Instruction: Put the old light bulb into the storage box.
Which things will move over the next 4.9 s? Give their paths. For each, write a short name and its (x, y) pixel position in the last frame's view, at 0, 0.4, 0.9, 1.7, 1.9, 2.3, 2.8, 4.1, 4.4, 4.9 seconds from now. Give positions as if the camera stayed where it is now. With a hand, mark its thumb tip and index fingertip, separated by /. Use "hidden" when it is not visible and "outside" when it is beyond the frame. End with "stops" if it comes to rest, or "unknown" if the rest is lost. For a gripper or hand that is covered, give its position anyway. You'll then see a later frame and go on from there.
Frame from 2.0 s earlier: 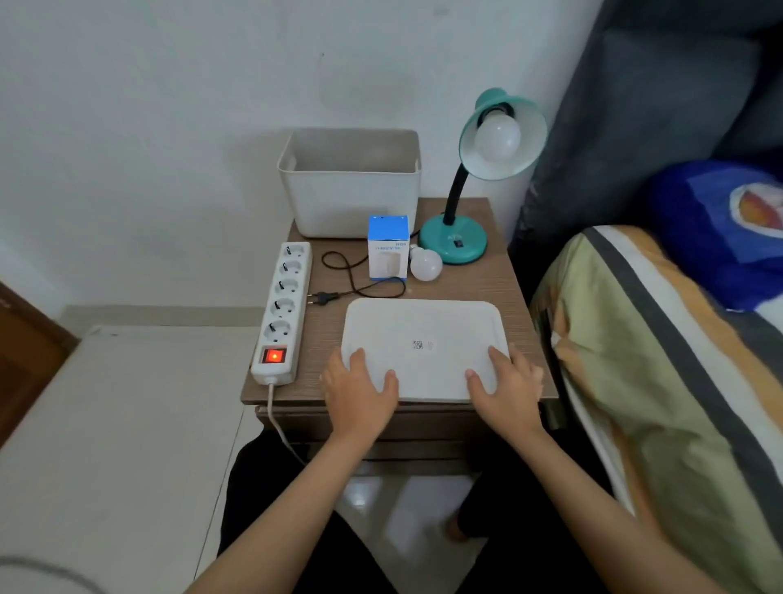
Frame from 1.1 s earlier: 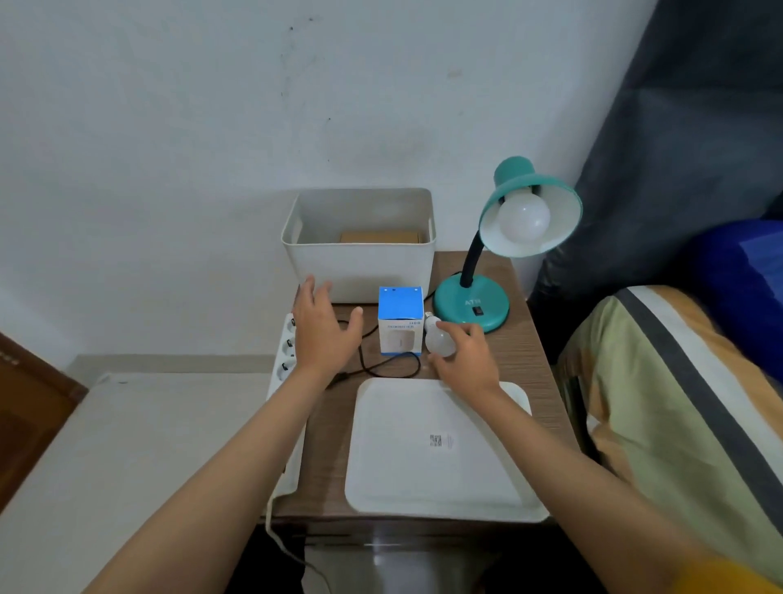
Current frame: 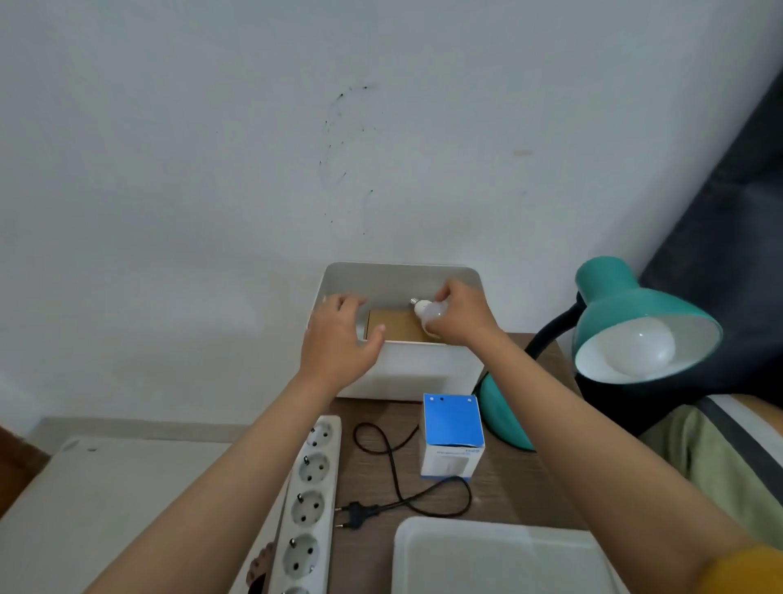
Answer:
small white light bulb: (429, 312) (428, 317) (425, 316) (429, 307) (439, 309) (446, 321) (446, 321) hidden hidden hidden
white storage box lid: (502, 563) (502, 563) (502, 563) (502, 563) (502, 563) (502, 563) (493, 579) (398, 301) stops
left hand: (381, 325)/(363, 298) (381, 323)/(365, 297) (381, 323)/(366, 297) (385, 329)/(370, 304) (393, 354)/(375, 323) outside/(414, 543) outside (349, 314)/(335, 316) (348, 310)/(335, 319) (346, 308)/(335, 313)
right hand: (423, 309)/(437, 303) (423, 311)/(436, 304) (425, 311)/(424, 306) (424, 303)/(434, 276) (429, 319)/(439, 283) (521, 574)/(532, 519) outside (438, 317)/(461, 316) (433, 315)/(458, 315) (435, 316)/(456, 308)

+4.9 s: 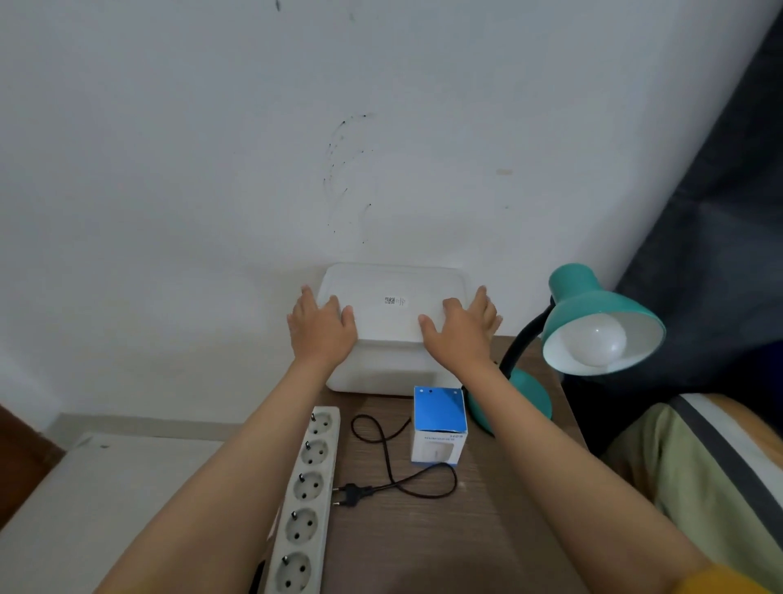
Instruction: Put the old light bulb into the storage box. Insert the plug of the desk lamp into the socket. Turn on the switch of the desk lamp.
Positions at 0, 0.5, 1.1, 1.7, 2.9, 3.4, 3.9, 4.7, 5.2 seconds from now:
black lamp plug with cord: (352, 494) (351, 494) (335, 518) (303, 574) (292, 577) stops
left hand: (346, 309)/(336, 314) (313, 504)/(284, 469) outside/(283, 593) outside outside outside (524, 572)/(503, 518) (510, 436)/(492, 412) (510, 434)/(493, 415)
right hand: (425, 317)/(445, 310) (367, 499)/(365, 480) (347, 526)/(343, 512) (312, 572)/(320, 581) (302, 566)/(294, 566) (304, 571)/(299, 526) (523, 515)/(516, 492) (524, 430)/(523, 415) (522, 429)/(521, 417)

